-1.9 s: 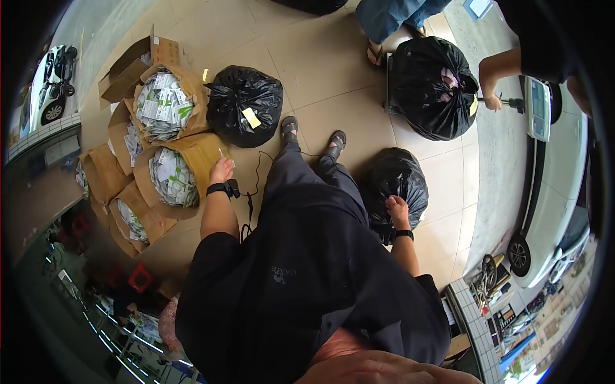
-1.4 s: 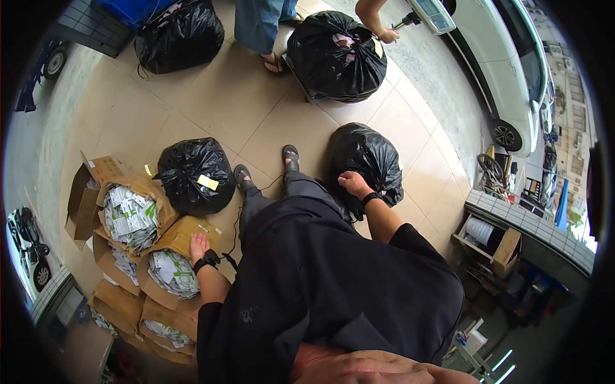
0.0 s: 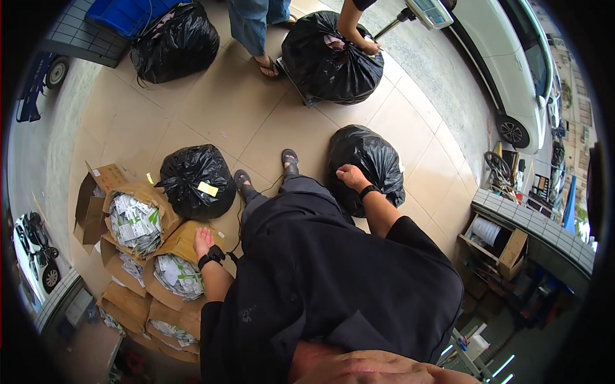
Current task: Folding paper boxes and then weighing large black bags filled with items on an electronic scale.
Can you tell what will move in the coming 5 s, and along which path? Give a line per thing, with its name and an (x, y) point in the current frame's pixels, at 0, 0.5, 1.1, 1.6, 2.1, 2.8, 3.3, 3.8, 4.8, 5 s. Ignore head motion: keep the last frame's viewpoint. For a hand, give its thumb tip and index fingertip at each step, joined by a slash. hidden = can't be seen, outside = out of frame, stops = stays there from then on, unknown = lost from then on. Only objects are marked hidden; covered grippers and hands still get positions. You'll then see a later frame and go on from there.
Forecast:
black bag with square yellow note: (332, 58) (332, 58) (332, 58) (332, 58) (332, 58) (332, 58) (332, 58) (330, 59) (300, 76) (261, 108)
tied black bag with narrow yellow labels: (197, 181) (197, 181) (197, 181) (197, 181) (197, 181) (197, 181) (196, 179) (199, 177) (222, 199) (226, 219)
left hand: (196, 228)/(202, 227) (205, 228)/(210, 227) (204, 233)/(209, 232) (201, 231)/(206, 230) (205, 231)/(209, 231) (192, 197)/(195, 200) (196, 178)/(192, 182) (187, 182)/(191, 186) (222, 239)/(220, 240) (228, 263)/(225, 265)
right hand: (338, 172)/(339, 172) (344, 170)/(343, 172) (337, 170)/(338, 169) (339, 175)/(340, 173) (340, 175)/(341, 176) (331, 187)/(336, 192) (333, 181)/(339, 180) (350, 58)/(357, 55) (321, 58)/(321, 58) (269, 90)/(275, 94)

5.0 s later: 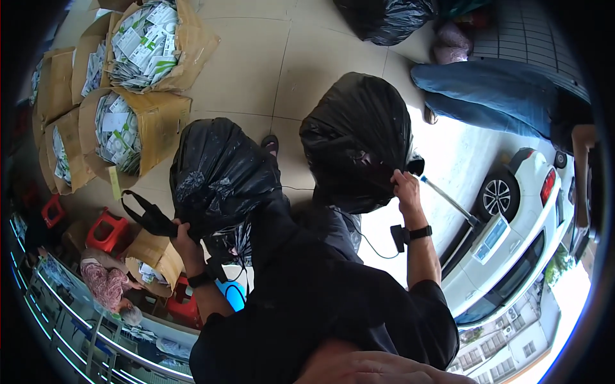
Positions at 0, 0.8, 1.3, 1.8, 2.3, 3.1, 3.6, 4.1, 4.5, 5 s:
black bag with square yellow note: (357, 142) (251, 100) (269, 105) (286, 111) stops
tied black bag with narrow yellow labels: (224, 177) (194, 193) (331, 147) (415, 159) (407, 156) (400, 152) stops
left hand: (188, 225)/(182, 220) (173, 252)/(163, 242) (329, 210)/(326, 200) (436, 167)/(437, 165) (435, 178)/(431, 173) (373, 144)/(368, 139) (333, 146)/(329, 142) (321, 152)/(317, 148) (309, 137)/(306, 133) (297, 128)/(294, 126)
right hand: (395, 174)/(393, 182) (245, 145)/(249, 134) (354, 217)/(351, 213) (347, 268)/(343, 266) (304, 271)/(300, 268) (326, 260)/(323, 257) (352, 262)/(349, 259) (335, 262)/(331, 260) (327, 257)/(323, 255) (319, 254)/(316, 252)

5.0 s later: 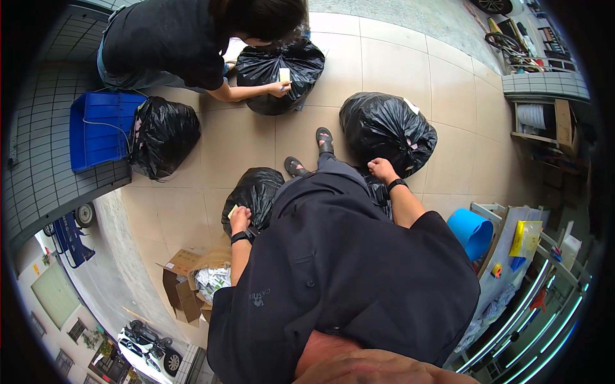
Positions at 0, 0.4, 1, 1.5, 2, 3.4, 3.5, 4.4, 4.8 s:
tied black bag with narrow yellow labels: (280, 74) (280, 74) (280, 74) (280, 74) (280, 74) (265, 75) (263, 75) (280, 235) (308, 228)
right hand: (368, 163)/(368, 165) (368, 166)/(368, 168) (369, 164)/(369, 166) (368, 163)/(369, 166) (366, 161)/(366, 163) (267, 55)/(264, 58) (264, 57)/(262, 60) (296, 241)/(289, 242) (269, 195)/(268, 194)

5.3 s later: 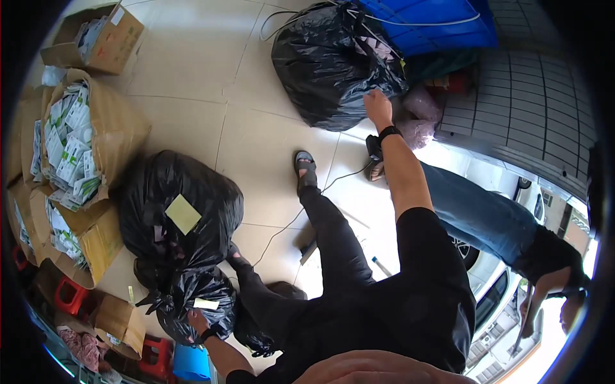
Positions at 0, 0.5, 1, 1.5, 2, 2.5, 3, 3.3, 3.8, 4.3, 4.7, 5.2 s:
overfilled black bag of pink parts: (336, 67) (342, 59) (363, 62) (352, 122) (371, 180) (428, 257) (365, 218) (362, 211) (362, 207) (376, 220) (388, 249) (388, 290)
left hand: (199, 308)/(196, 309) (245, 320)/(240, 319) (238, 322)/(238, 322) (293, 157)/(295, 162) (349, 182)/(347, 192) (425, 252)/(419, 269) (351, 209)/(345, 211) (335, 202)/(330, 187) (334, 202)/(326, 194) (343, 193)/(326, 186) (356, 214)/(345, 205) (353, 263)/(346, 249)
right hand: (363, 98)/(369, 94) (349, 40)/(353, 39) (385, 77)/(388, 87) (361, 160)/(357, 173) (370, 236)/(366, 242) (425, 300)/(417, 302) (329, 271)/(336, 273) (336, 241)/(330, 240) (344, 244)/(339, 241) (348, 242)/(342, 241) (356, 260)/(351, 260) (362, 297)/(357, 295)

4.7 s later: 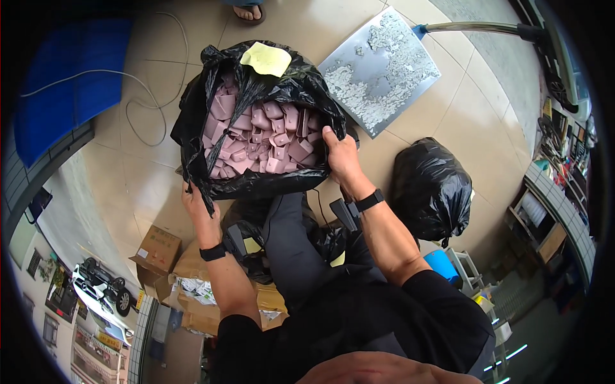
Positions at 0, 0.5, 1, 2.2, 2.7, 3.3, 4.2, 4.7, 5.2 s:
overfilled black bag of pink parts: (259, 123) (340, 150) (459, 126) (418, 64) (427, 73) (414, 79) (419, 80) (413, 77) (413, 77)
left hand: (195, 184)/(199, 179) (238, 218)/(234, 205) (375, 158)/(373, 152) (429, 88)/(413, 95) (420, 87)/(405, 89) (399, 93)/(386, 98) (394, 95)/(378, 73) (280, 200)/(265, 188) (273, 219)/(256, 206)
right hand: (325, 128)/(322, 136) (398, 150)/(389, 156) (486, 127)/(474, 126) (464, 90)/(467, 90) (464, 129)/(466, 126) (416, 191)/(415, 186) (416, 205)/(415, 202) (420, 227)/(418, 223) (435, 231)/(433, 226)

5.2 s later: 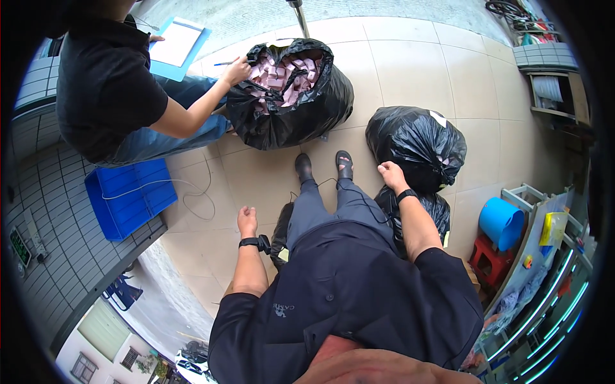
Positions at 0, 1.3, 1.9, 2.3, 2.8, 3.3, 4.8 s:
right hand: (379, 167)/(383, 166) (380, 166)/(382, 166) (381, 168)/(384, 168) (381, 170)/(384, 171) (381, 172)/(383, 172) (382, 171)/(384, 171) (324, 58)/(325, 53)

